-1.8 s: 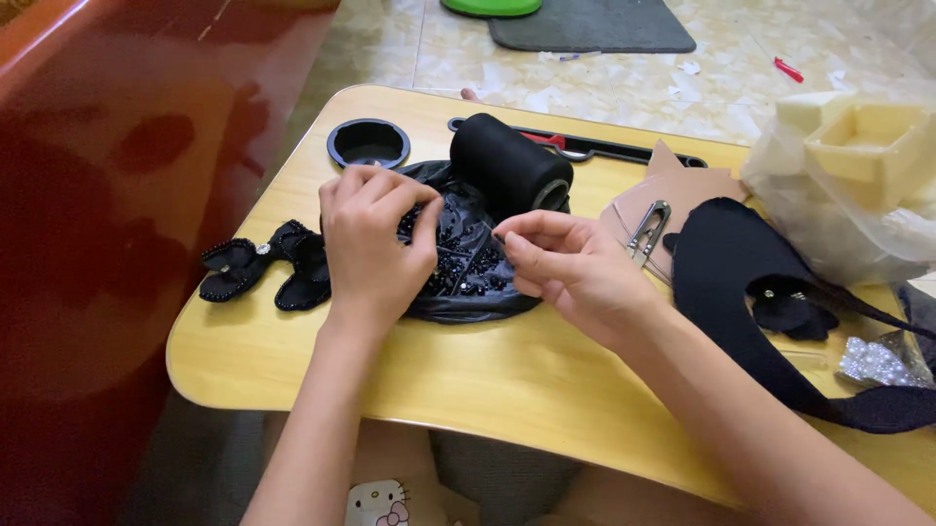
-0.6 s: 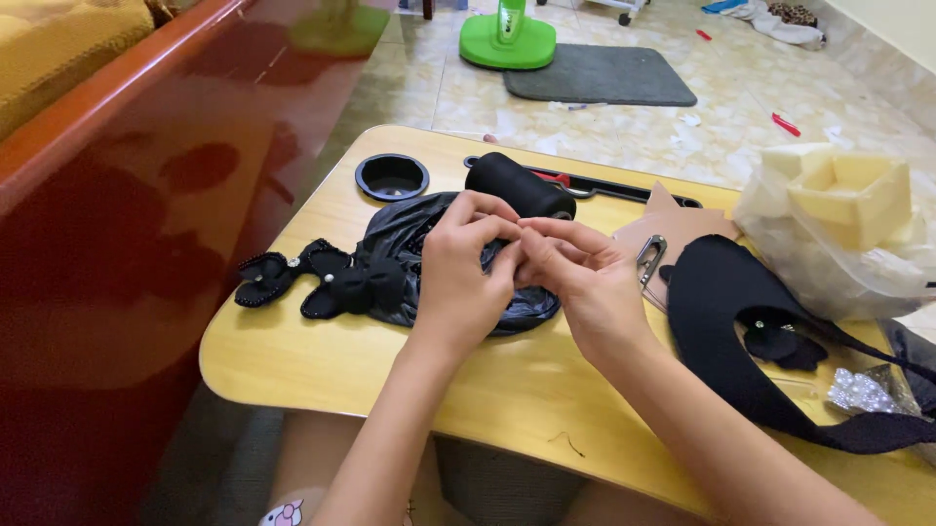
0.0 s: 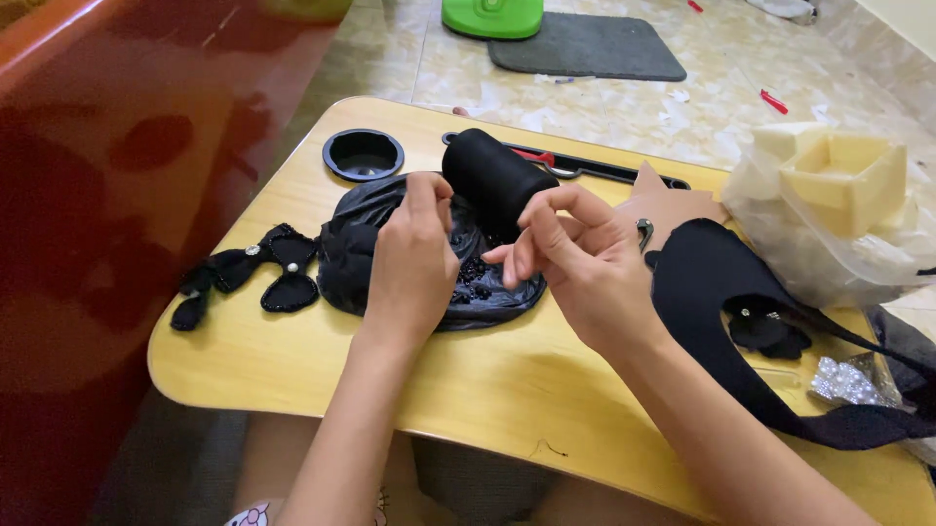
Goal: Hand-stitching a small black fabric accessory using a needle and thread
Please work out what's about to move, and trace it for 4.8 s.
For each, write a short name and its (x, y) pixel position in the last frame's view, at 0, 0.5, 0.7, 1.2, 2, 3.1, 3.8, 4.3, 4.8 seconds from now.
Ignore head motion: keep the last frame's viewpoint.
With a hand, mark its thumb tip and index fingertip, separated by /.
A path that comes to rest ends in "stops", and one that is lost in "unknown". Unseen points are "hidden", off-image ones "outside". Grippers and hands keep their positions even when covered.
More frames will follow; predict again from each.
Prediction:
black beaded fabric bow: (348, 263) (348, 263) (348, 263) (348, 263) (348, 263) hidden (517, 265) (529, 291) (514, 265)
sewing needle with black thread: (524, 218) (520, 219) (520, 216) (526, 209) (575, 186) (477, 266) hidden hidden (519, 301)
left hand: (441, 204)/(448, 200) (470, 260)/(497, 204) (462, 236)/(494, 257) (516, 204)/(550, 235) (400, 269)/(405, 273) (489, 296)/(492, 271) (524, 281)/(528, 221) (529, 282)/(536, 244) (483, 257)/(496, 243)
right hand: (537, 205)/(526, 216) (533, 205)/(520, 212) (528, 209)/(519, 211) (532, 209)/(531, 221) (578, 178)/(573, 194) (489, 238)/(498, 235) (541, 217)/(523, 203) (551, 214)/(531, 196) (536, 221)/(537, 209)

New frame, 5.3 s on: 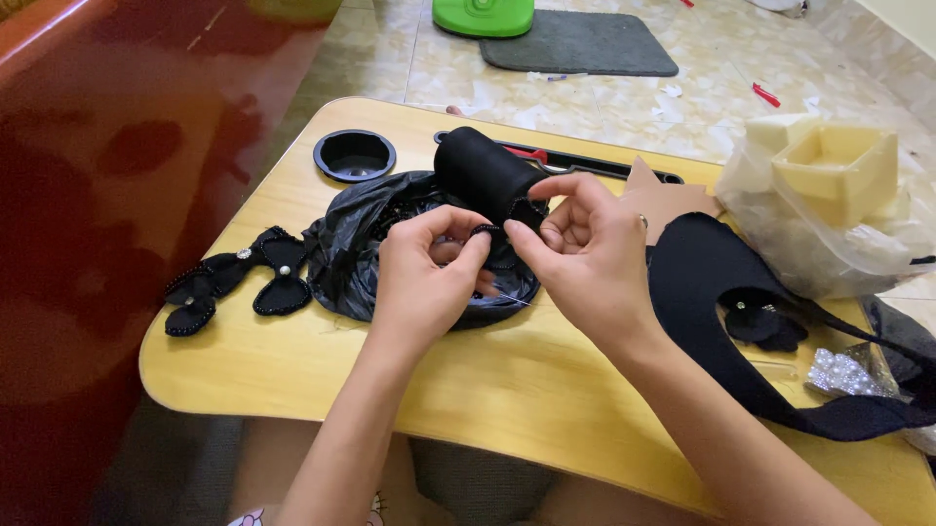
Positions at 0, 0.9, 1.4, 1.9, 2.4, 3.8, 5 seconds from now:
black beaded fabric bow: (507, 234) (516, 230) (516, 231) (523, 227) (527, 226) (349, 209) (486, 221)
sewing needle with black thread: (512, 298) (513, 299) (514, 300) (507, 296) (508, 296) (550, 194) (475, 233)
left hand: (477, 238)/(491, 231) (493, 233)/(500, 224) (504, 247)/(505, 238) (500, 238)/(503, 227) (501, 233)/(504, 223) (321, 221)/(325, 217) (458, 232)/(466, 227)
right hand: (517, 228)/(530, 194) (516, 221)/(542, 196) (518, 233)/(525, 195) (521, 226)/(535, 186) (518, 224)/(537, 183) (551, 199)/(547, 211) (494, 253)/(476, 243)

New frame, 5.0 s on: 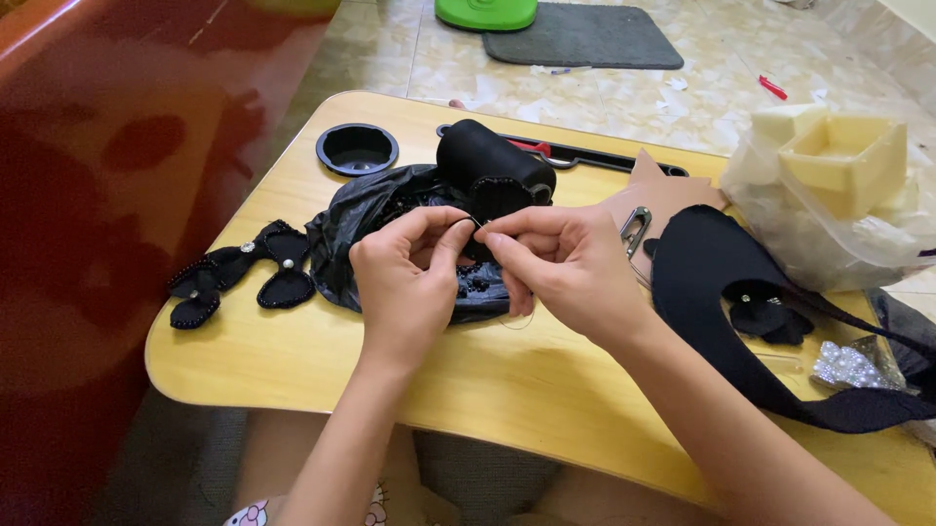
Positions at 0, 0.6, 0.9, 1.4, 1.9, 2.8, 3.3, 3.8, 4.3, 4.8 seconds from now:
black beaded fabric bow: (488, 213) (492, 210) (491, 211) (490, 218) (489, 221) (510, 217) (465, 208) (478, 217) (407, 218) (400, 206)
sewing needle with black thread: (478, 225) (480, 226) (480, 227) (480, 229) (481, 232) (483, 223) (485, 219) (500, 216) (646, 146) (615, 160)
left hand: (461, 224)/(469, 219) (465, 222)/(475, 220) (463, 224)/(474, 221) (466, 218)/(474, 227) (467, 224)/(472, 229) (483, 233)/(504, 232) (465, 230)/(468, 216) (486, 244)/(489, 225) (400, 225)/(406, 221) (387, 226)/(406, 222)
right hand: (497, 244)/(479, 235) (502, 244)/(485, 232) (502, 245)/(482, 233) (500, 240)/(485, 238) (496, 238)/(483, 243) (480, 240)/(513, 206) (490, 217)/(485, 208) (522, 202)/(514, 198) (664, 137)/(649, 142) (631, 148)/(621, 158)

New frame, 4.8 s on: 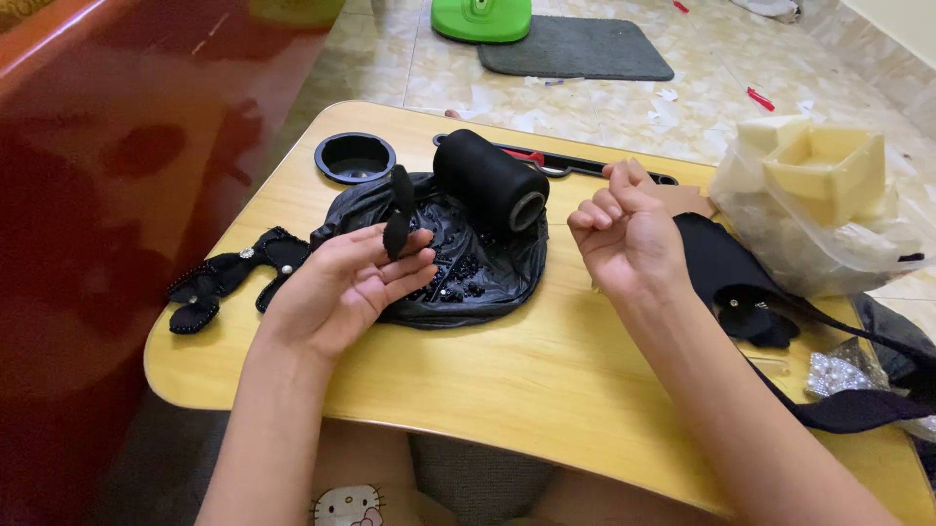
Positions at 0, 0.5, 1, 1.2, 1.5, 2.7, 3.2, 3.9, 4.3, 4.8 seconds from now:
black beaded fabric bow: (399, 213) (404, 252) (431, 258) (449, 261) (460, 262) (465, 263) (477, 263) (474, 269) (462, 272) (416, 267)
sewing needle with black thread: (608, 169) (608, 171) (582, 172) (519, 202) (489, 230) (481, 243) (481, 231) (486, 235) (503, 215) (584, 168)
left hand: (387, 233)/(405, 229) (399, 234)/(406, 227) (431, 237)/(434, 233) (447, 239)/(451, 236) (461, 235)/(469, 235) (470, 236)/(476, 241) (474, 240)/(477, 243) (470, 249)/(469, 253) (458, 259)/(455, 258) (415, 244)/(421, 243)
right hand: (624, 159)/(614, 168) (625, 157)/(614, 169) (596, 165)/(594, 167) (523, 199)/(520, 188) (491, 230)/(490, 223) (485, 238)/(483, 235) (488, 241)/(482, 223) (486, 256)/(489, 225) (505, 217)/(497, 210) (607, 155)/(591, 164)

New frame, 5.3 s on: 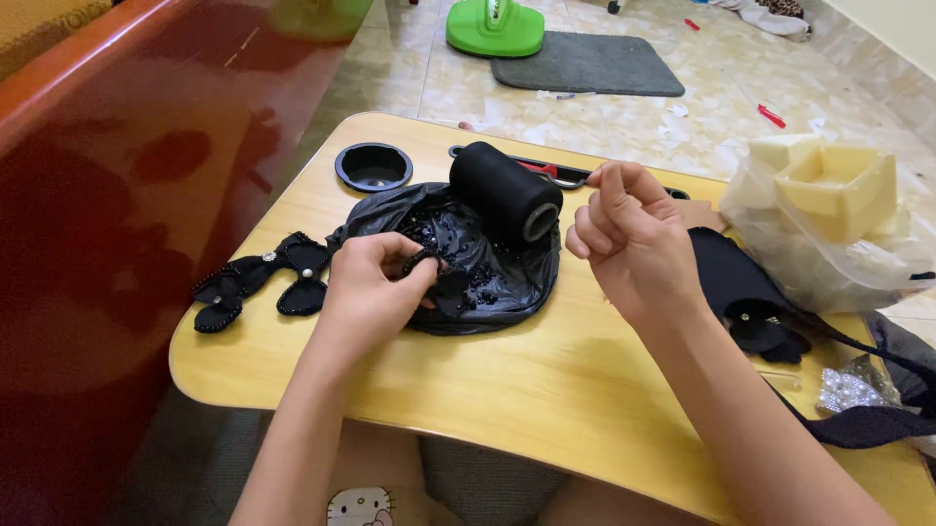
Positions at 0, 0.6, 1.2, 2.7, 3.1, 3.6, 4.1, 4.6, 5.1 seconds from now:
black beaded fabric bow: (436, 278) (444, 243) (490, 268) (416, 249) (439, 263) (448, 266) (462, 272) (481, 285) (483, 288)
sewing needle with black thread: (592, 178) (524, 211) (513, 235) (521, 209) (483, 280) (509, 259) (507, 250) (493, 255) (496, 264)
left hand: (431, 271)/(435, 266) (435, 228)/(440, 218) (487, 247)/(490, 245) (405, 235)/(403, 236) (429, 247)/(427, 245) (442, 249)/(445, 247) (451, 248)/(466, 243) (481, 258)/(487, 260) (485, 263)/(489, 268)
right hand: (611, 166)/(593, 177) (544, 201)/(533, 203) (516, 229)/(514, 224) (561, 193)/(530, 199) (492, 287)/(489, 285) (520, 268)/(522, 268) (521, 255)/(523, 258) (511, 239)/(503, 243) (514, 244)/(504, 253)

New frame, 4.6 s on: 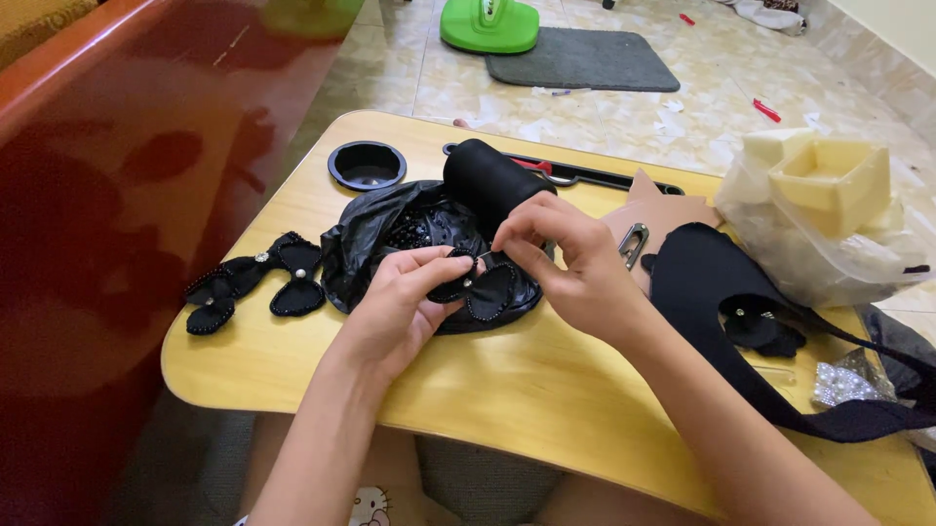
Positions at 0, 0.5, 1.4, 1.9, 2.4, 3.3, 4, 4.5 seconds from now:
black beaded fabric bow: (474, 285) (477, 288) (478, 298) (479, 300) (477, 298) (428, 245) (457, 249) (344, 200)
sewing needle with black thread: (486, 254) (488, 263) (489, 272) (484, 276) (475, 265) (457, 241) (483, 250) (578, 194)
left hand: (473, 258)/(480, 260) (478, 262)/(482, 268) (479, 289)/(481, 292) (472, 294)/(476, 296) (466, 279)/(468, 277) (423, 228)/(437, 215) (446, 233)/(445, 216) (320, 191)/(317, 186)
right hand: (504, 238)/(496, 243) (507, 243)/(497, 252) (512, 241)/(497, 273) (519, 240)/(497, 279) (511, 241)/(484, 269) (483, 261)/(470, 244) (486, 249)/(476, 251) (585, 189)/(581, 189)

